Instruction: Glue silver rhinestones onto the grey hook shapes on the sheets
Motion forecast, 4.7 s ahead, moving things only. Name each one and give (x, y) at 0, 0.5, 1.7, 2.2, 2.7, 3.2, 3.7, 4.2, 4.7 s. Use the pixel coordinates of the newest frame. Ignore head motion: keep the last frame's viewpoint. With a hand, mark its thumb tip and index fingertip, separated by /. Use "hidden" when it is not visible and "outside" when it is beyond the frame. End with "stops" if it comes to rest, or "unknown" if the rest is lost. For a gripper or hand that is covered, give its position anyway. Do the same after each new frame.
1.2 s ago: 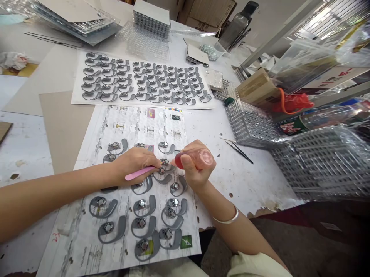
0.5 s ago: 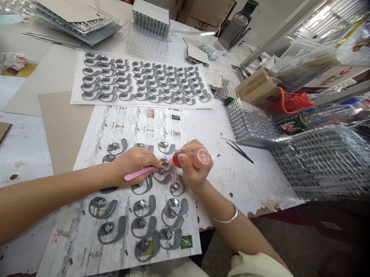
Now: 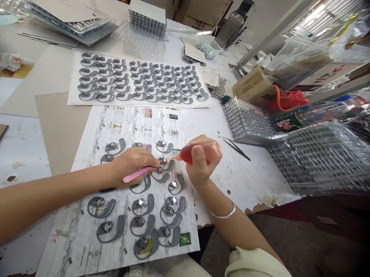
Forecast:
red glue bottle: (198, 153) (200, 127) (183, 131) (183, 131) (184, 131) (184, 132) (185, 133) (190, 134) (186, 134)
pink tweezers: (140, 173) (150, 159) (146, 174) stops
left hand: (155, 168)/(159, 168) (161, 152)/(165, 150) (158, 152)/(159, 155) stops
right hand: (194, 145)/(190, 154) (202, 113)/(198, 129) (176, 124)/(176, 135) (177, 123)/(177, 134) (179, 123)/(177, 134) (178, 124)/(176, 136) (177, 128)/(176, 138) (182, 128)/(180, 137) (180, 127)/(178, 136)

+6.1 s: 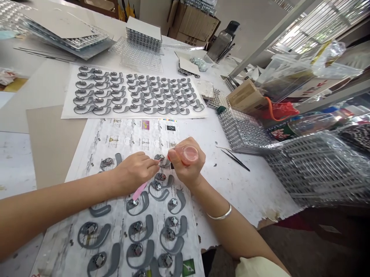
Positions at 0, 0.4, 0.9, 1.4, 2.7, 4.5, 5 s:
red glue bottle: (186, 155) (186, 155) (185, 155) (186, 153) (184, 153) (209, 133) (214, 135)
pink tweezers: (142, 189) (140, 185) (140, 170) (139, 166) (138, 165) (5, 120) (30, 128)
left hand: (158, 167)/(158, 169) (157, 166)/(157, 168) (155, 165)/(157, 166) (153, 164)/(155, 165) (154, 163)/(155, 166) (34, 137)/(22, 152) (32, 139)/(25, 142)
right hand: (170, 149)/(174, 156) (172, 149)/(174, 157) (174, 149)/(175, 158) (176, 147)/(176, 157) (176, 148)/(175, 155) (223, 124)/(210, 127) (228, 126)/(216, 130)

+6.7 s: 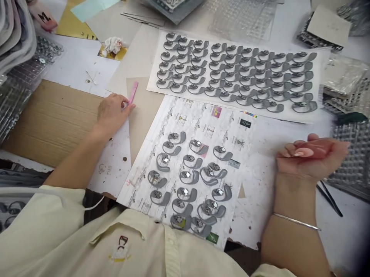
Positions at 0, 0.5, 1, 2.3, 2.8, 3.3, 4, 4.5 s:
red glue bottle: (315, 150) (294, 161) (306, 167) (304, 161) stops
printed sheet with grey hooks: (188, 163) (188, 163) (185, 163) (188, 172) (187, 176) (191, 172) (194, 164) (192, 162)
left hand: (132, 105)/(129, 103) (150, 112)/(148, 112) (158, 112)/(154, 115) (160, 133)/(160, 120) (161, 139)/(157, 131) (164, 135)/(158, 127) (164, 130)/(164, 115) (165, 131)/(163, 115)
right hand: (348, 143)/(311, 139) (296, 155)/(315, 162) (258, 154)/(262, 150) (256, 160)/(263, 153) (255, 168)/(254, 164) (265, 164)/(268, 159) (272, 158)/(275, 156) (270, 158)/(277, 161)

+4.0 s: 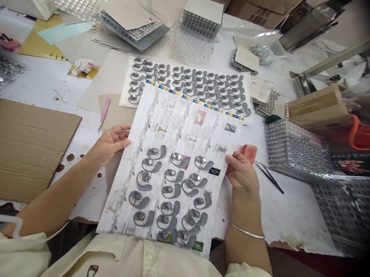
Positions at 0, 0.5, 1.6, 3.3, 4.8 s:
red glue bottle: (248, 154) (248, 154) (248, 154) (250, 157) (282, 165)
printed sheet with grey hooks: (172, 169) (171, 168) (168, 168) (165, 160) hidden
right hand: (226, 155)/(228, 153) (224, 156)/(230, 157) (231, 156)/(234, 153) (248, 149)/(244, 156) (293, 158)/(278, 158)

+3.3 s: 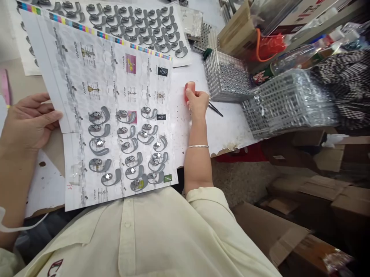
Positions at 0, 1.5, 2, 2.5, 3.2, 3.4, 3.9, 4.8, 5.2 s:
red glue bottle: (190, 92) (209, 87) (206, 85) (191, 83) (189, 83) (190, 84) (189, 84) (133, 102) (116, 124)
printed sheet with grey hooks: (119, 123) hidden hidden (127, 140) stops
right hand: (187, 86)/(188, 95) (217, 79)/(208, 84) (208, 77)/(201, 82) (196, 82)/(189, 82) (193, 80)/(185, 83) (193, 79)/(185, 82) (193, 83)/(187, 83) (126, 106)/(127, 93) (116, 132)/(112, 114)

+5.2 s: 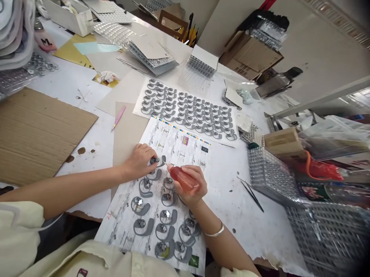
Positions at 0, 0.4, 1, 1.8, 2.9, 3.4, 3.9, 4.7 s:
red glue bottle: (184, 178) (179, 179) (177, 178) (176, 179) hidden hidden outside (345, 190)
crumpled white tissue: (107, 77) (107, 77) (107, 77) (107, 77) (107, 77) (117, 78) (128, 78) (197, 127)
left hand: (156, 161)/(155, 160) (156, 161)/(155, 160) (157, 161)/(155, 160) (156, 161)/(155, 160) (155, 154)/(156, 148) unknown
right hand: (174, 181)/(184, 169) (170, 181)/(179, 169) (168, 180)/(176, 169) (168, 180)/(174, 171) unknown

